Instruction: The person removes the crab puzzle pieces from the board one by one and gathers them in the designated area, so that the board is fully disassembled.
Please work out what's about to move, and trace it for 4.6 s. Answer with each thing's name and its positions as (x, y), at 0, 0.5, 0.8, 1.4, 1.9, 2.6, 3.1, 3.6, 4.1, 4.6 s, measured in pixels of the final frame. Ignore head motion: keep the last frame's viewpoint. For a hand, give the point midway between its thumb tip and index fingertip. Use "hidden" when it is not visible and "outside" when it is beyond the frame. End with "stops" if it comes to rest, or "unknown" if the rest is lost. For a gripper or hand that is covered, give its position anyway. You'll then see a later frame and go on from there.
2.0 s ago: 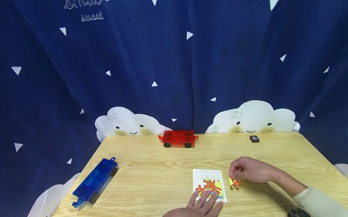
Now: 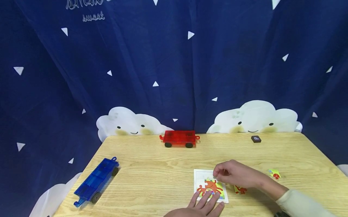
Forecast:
orange crab body puzzle piece: (210, 184) (210, 184) (210, 184) (210, 184) (210, 184) (211, 183) (228, 176) (254, 185) (264, 191) (264, 191)
right hand: (217, 178) (211, 180) (211, 182) (211, 182) (210, 178) (210, 173) (227, 166) (252, 174) (261, 180) (260, 177)

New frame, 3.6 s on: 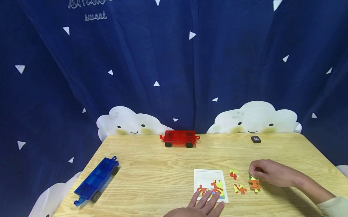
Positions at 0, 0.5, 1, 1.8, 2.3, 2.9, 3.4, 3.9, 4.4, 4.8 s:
orange crab body puzzle piece: (254, 184) (264, 191) stops
yellow and orange puzzle piece: (217, 184) (217, 184) (217, 184) (217, 184) (217, 184) (217, 185) (217, 184) (219, 181) (249, 180) (279, 187)
right hand: (252, 174) (260, 180) (260, 177) (225, 177) (217, 181) (217, 180) (216, 178) (219, 174) (246, 174) (276, 180)

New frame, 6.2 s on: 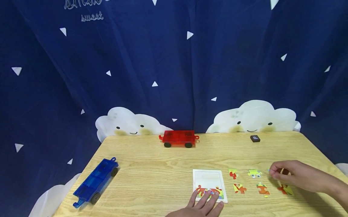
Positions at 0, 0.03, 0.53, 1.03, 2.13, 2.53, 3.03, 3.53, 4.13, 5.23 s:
crab legs corner puzzle piece: (201, 191) (201, 191) (201, 191) (201, 191) (200, 192) (200, 191) (201, 191) (230, 192) (244, 205) (244, 206)
left hand: (222, 216) (222, 216) (205, 185) (201, 182) unknown
right hand: (272, 175) (271, 175) (227, 177) (203, 189) (202, 191) (203, 189) (202, 183) (228, 183) (243, 195) (236, 189)

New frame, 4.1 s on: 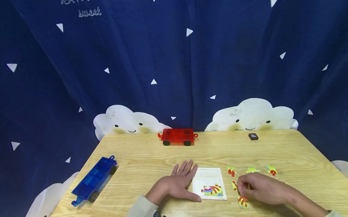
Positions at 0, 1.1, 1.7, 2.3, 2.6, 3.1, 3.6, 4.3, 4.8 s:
rainbow striped puzzle piece: (208, 191) (208, 191) (208, 191) (208, 191) (208, 190) (208, 191) (208, 191) (215, 187) (246, 189)
right hand: (241, 192) (235, 187) (212, 187) (208, 191) (209, 191) (209, 191) (207, 187) (214, 181) (244, 182)

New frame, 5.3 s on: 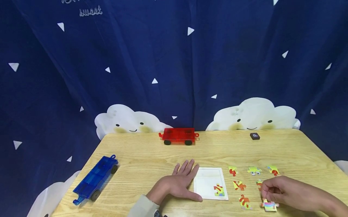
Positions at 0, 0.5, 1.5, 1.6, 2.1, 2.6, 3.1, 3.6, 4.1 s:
right hand: (266, 197) (267, 198) (255, 190) (248, 188) (221, 185) (219, 188) (219, 187) (219, 181) unknown

